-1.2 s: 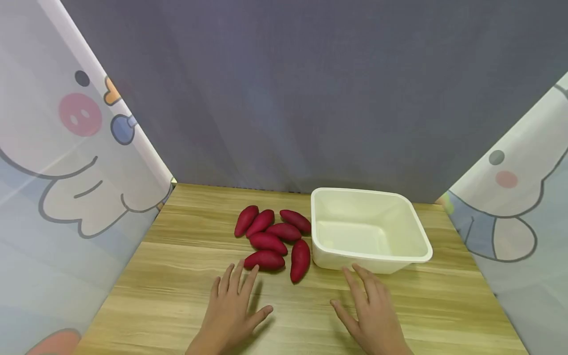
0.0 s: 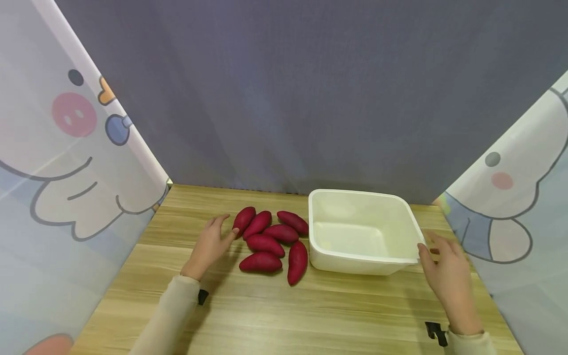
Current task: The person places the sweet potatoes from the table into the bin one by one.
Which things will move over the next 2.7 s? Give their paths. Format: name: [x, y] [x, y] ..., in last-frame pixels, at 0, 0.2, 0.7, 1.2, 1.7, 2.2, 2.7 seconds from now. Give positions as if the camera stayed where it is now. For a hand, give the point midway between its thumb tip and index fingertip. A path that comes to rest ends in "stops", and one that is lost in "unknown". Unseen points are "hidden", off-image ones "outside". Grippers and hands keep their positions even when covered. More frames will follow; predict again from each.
red sweet potato: [243, 221] [243, 221] [243, 221] [243, 220] [242, 218] [259, 202] [306, 185]
left hand: [229, 225] [230, 221] [235, 220] [237, 218] [234, 215] [249, 198] [300, 180]

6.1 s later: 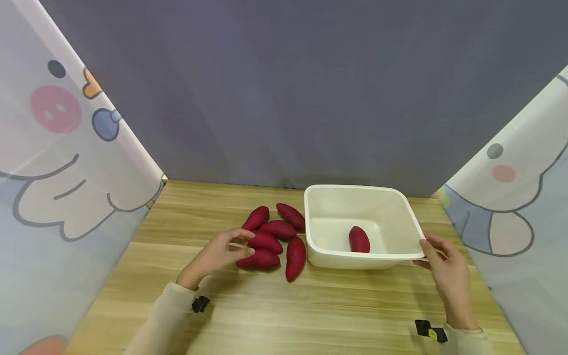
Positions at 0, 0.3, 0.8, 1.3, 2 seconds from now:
red sweet potato: [259, 258] [258, 258] [258, 258] [258, 258] [270, 230]
left hand: [252, 249] [245, 259] [247, 264] [245, 263] [253, 231]

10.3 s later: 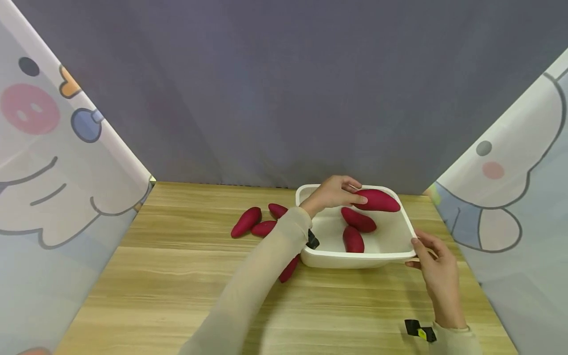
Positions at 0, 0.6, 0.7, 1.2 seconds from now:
red sweet potato: [377, 200] [372, 237] stops

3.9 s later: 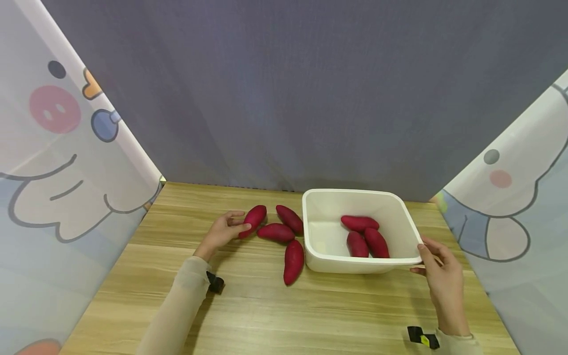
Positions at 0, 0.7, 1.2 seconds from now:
red sweet potato: [253, 220] [265, 207] [292, 193]
left hand: [245, 222] [256, 207] [283, 192]

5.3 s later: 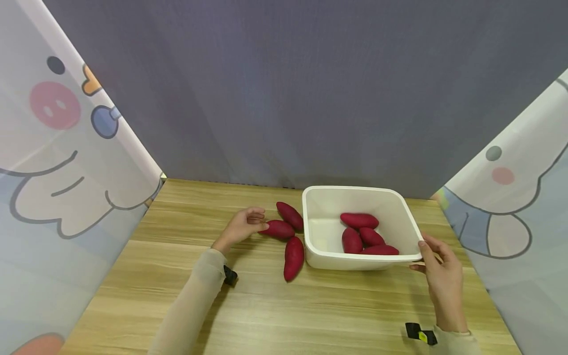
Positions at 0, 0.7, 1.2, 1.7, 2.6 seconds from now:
red sweet potato: [277, 229] [276, 230] [274, 229] [277, 219] [316, 179]
left hand: [265, 221] [265, 228] [261, 228] [260, 219] [302, 178]

